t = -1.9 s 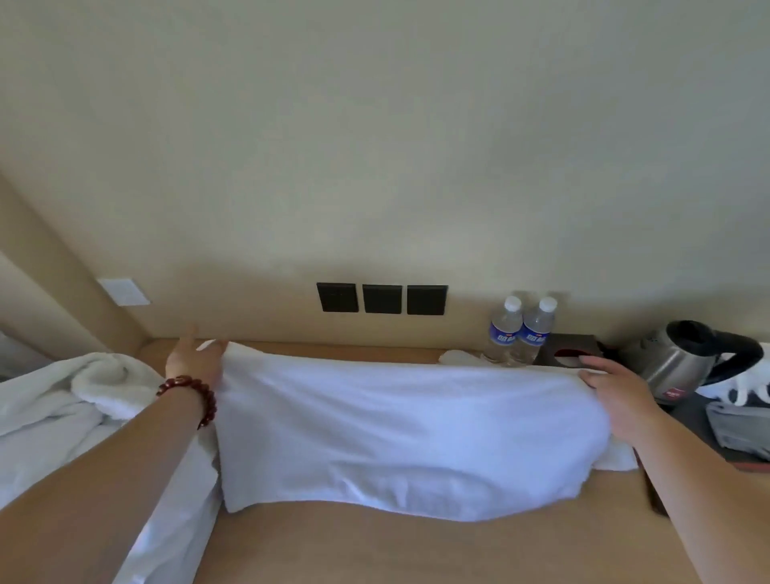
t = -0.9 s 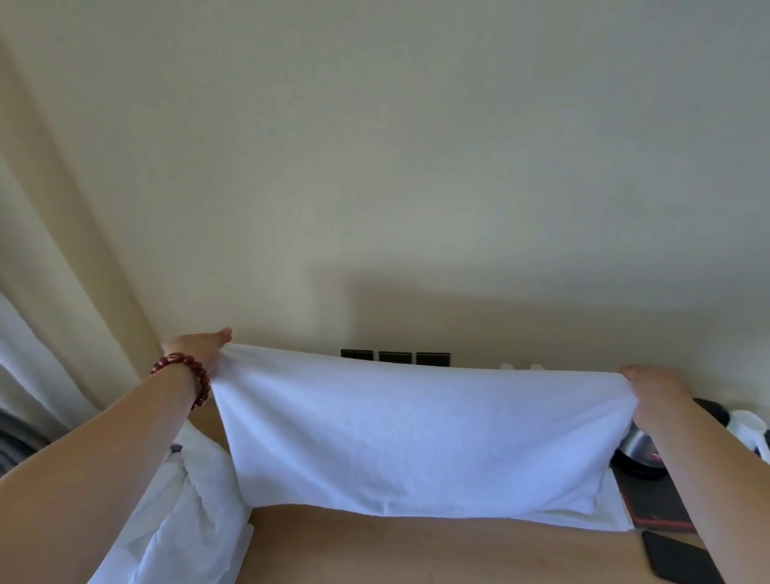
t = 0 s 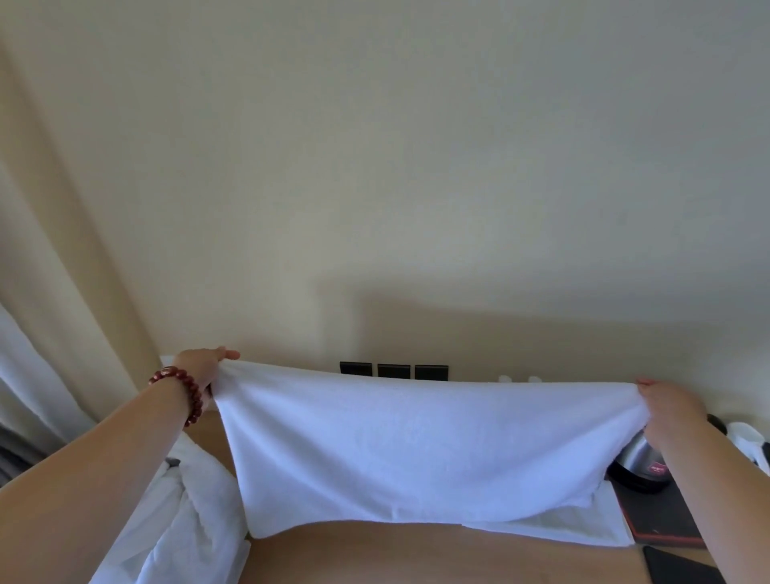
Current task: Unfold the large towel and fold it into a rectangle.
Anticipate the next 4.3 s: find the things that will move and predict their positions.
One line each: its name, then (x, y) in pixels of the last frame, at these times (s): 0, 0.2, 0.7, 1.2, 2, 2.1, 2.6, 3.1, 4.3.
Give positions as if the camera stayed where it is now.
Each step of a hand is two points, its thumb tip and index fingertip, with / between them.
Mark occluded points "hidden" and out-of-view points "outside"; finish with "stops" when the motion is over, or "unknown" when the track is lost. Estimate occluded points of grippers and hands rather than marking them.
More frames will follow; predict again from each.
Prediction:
large white towel: (423, 449) (430, 462) (427, 446) (431, 445) (392, 421) (390, 419) (386, 417) (398, 400) (391, 412)
left hand: (226, 354)/(239, 357) (229, 372)/(243, 368) (238, 361)/(237, 356) (235, 338)/(240, 338) (183, 338)/(193, 341) (179, 337)/(190, 340) (176, 330)/(187, 334) (184, 298)/(194, 300) (158, 299)/(170, 298)
right hand: (630, 396)/(646, 360) (649, 409)/(654, 366) (641, 397)/(632, 369) (632, 423)/(637, 394) (603, 383)/(601, 361) (593, 376)/(583, 359) (579, 363)/(592, 329) (613, 369)/(607, 344) (625, 354)/(614, 321)

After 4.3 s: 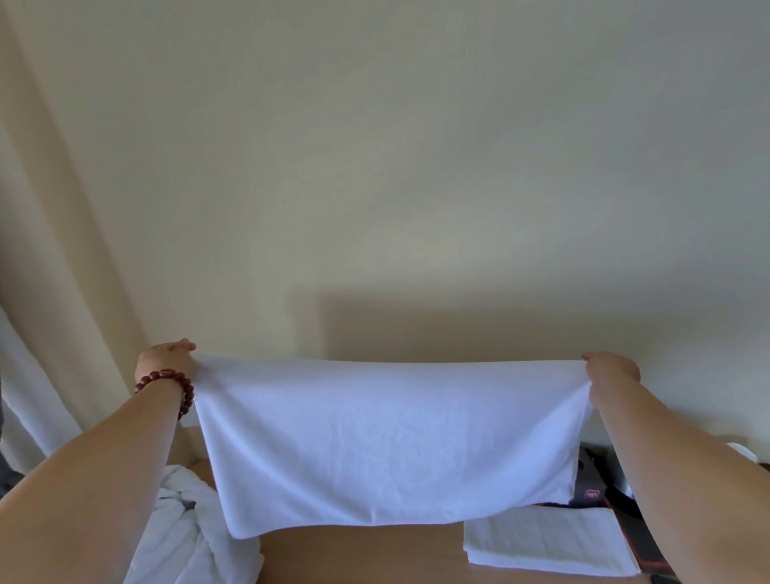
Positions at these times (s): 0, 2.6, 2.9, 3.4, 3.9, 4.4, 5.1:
large white towel: (391, 442) (422, 582) (417, 583) outside outside outside outside
left hand: (184, 349)/(194, 348) outside outside outside outside outside outside
right hand: (598, 379)/(587, 349) outside outside outside outside outside/(464, 569) (402, 581)/(429, 548)

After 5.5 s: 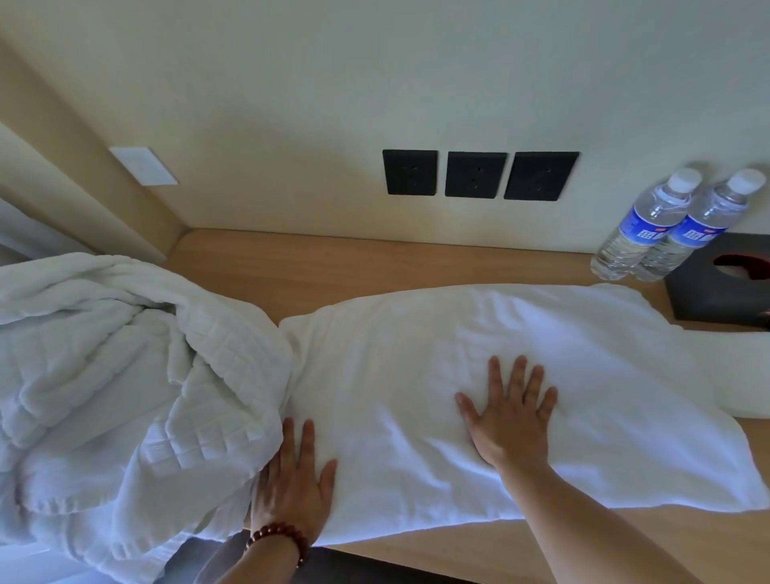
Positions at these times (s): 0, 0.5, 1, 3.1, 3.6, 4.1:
large white towel: (505, 403) (478, 433) (456, 442) hidden hidden hidden
left hand: (329, 461)/(303, 432) (327, 510)/(318, 484) (374, 443)/(354, 404) unknown
right hand: (465, 392)/(500, 358) (419, 450)/(446, 406) (459, 470)/(468, 422) unknown

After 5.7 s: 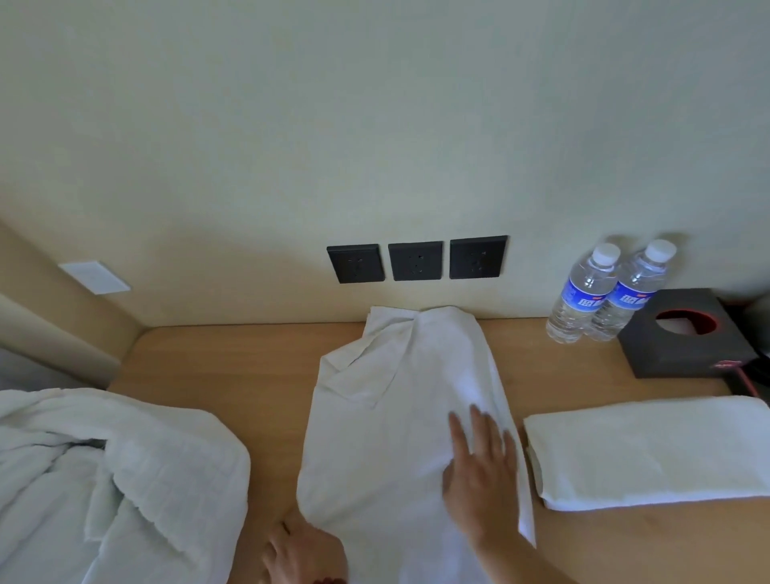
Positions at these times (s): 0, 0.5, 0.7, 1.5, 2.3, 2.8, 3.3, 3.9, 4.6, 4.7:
large white towel: (409, 458) (415, 457) (414, 458) (409, 455) (394, 438) (390, 441) (398, 430) stops
left hand: (333, 529)/(321, 512) (307, 484)/(287, 482) (319, 479)/(294, 477) (384, 505)/(378, 481) (367, 476)/(345, 448) (346, 482)/(349, 466) (296, 392)/(304, 349) (341, 376)/(339, 368) (344, 354)/(329, 340) (331, 345)/(307, 342)
right hand: (457, 473)/(458, 424) (406, 538)/(419, 479) (409, 544)/(410, 483) (420, 436)/(415, 415) (357, 340)/(377, 364) (370, 354)/(367, 351) (354, 390)/(363, 391) (361, 368)/(354, 363) (416, 379)/(407, 379) (431, 391)/(424, 387)

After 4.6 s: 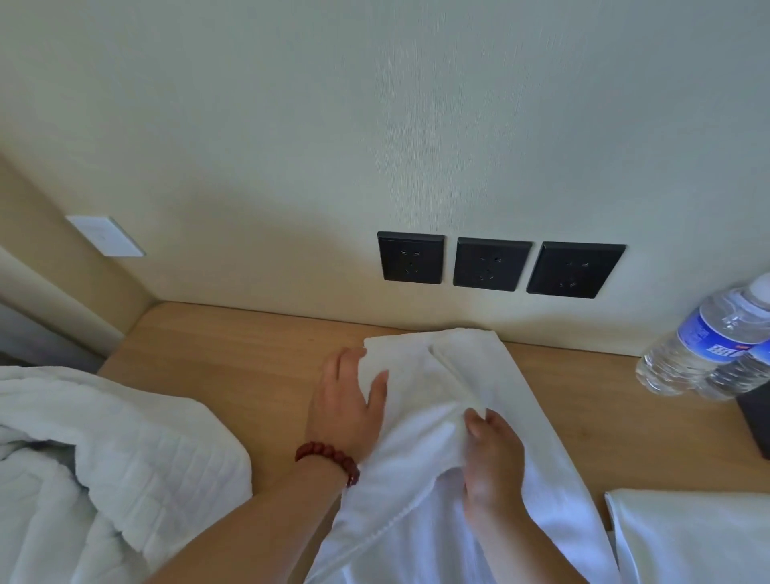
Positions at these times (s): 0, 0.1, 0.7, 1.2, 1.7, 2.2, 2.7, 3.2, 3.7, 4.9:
large white towel: (439, 482) (443, 479) (453, 472) (463, 496) (475, 530) (476, 557) outside outside outside (587, 558)
left hand: (381, 370)/(363, 348) (363, 354)/(333, 345) (386, 355)/(389, 363) (436, 432)/(443, 420) (455, 458)/(464, 450) (462, 479)/(469, 473) (459, 523)/(467, 517) outside/(502, 560) outside (360, 286)/(352, 309)
right hand: (467, 415)/(457, 415) (487, 435)/(480, 429) (502, 470)/(501, 474) (504, 469)/(527, 452) (496, 449)/(467, 445) (490, 461)/(482, 468) (468, 490)/(497, 550) (486, 532)/(487, 528) (519, 551)/(518, 569) outside

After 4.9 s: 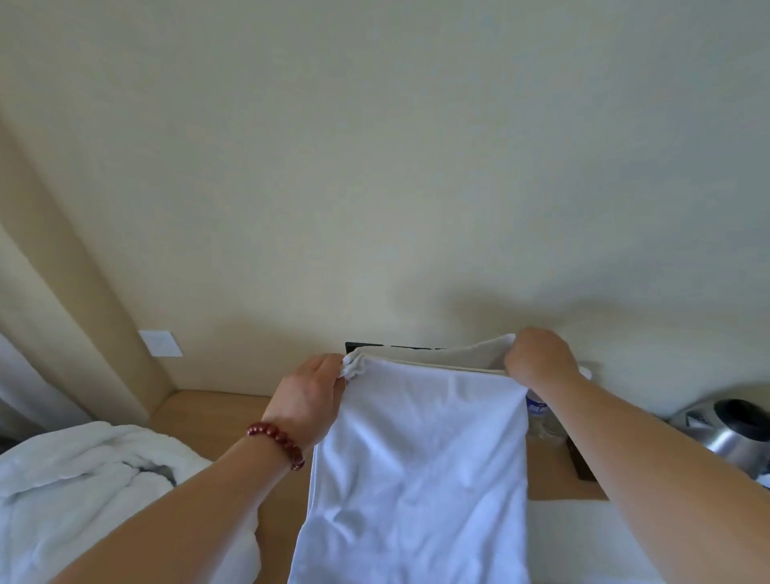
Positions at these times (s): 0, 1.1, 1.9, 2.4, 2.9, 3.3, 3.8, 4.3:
large white towel: (421, 476) (412, 255) (430, 245) (427, 237) (380, 330) (348, 334) (342, 286) (348, 448)
left hand: (339, 372)/(335, 380) outside/(177, 29) outside outside outside/(168, 56) (178, 66)/(192, 142) (218, 115)/(212, 162) (235, 291)/(227, 349)
right hand: (523, 355)/(521, 362) (685, 3)/(630, 46) outside outside outside (520, 99)/(505, 95) (528, 139)/(515, 138) (500, 329)/(503, 336)

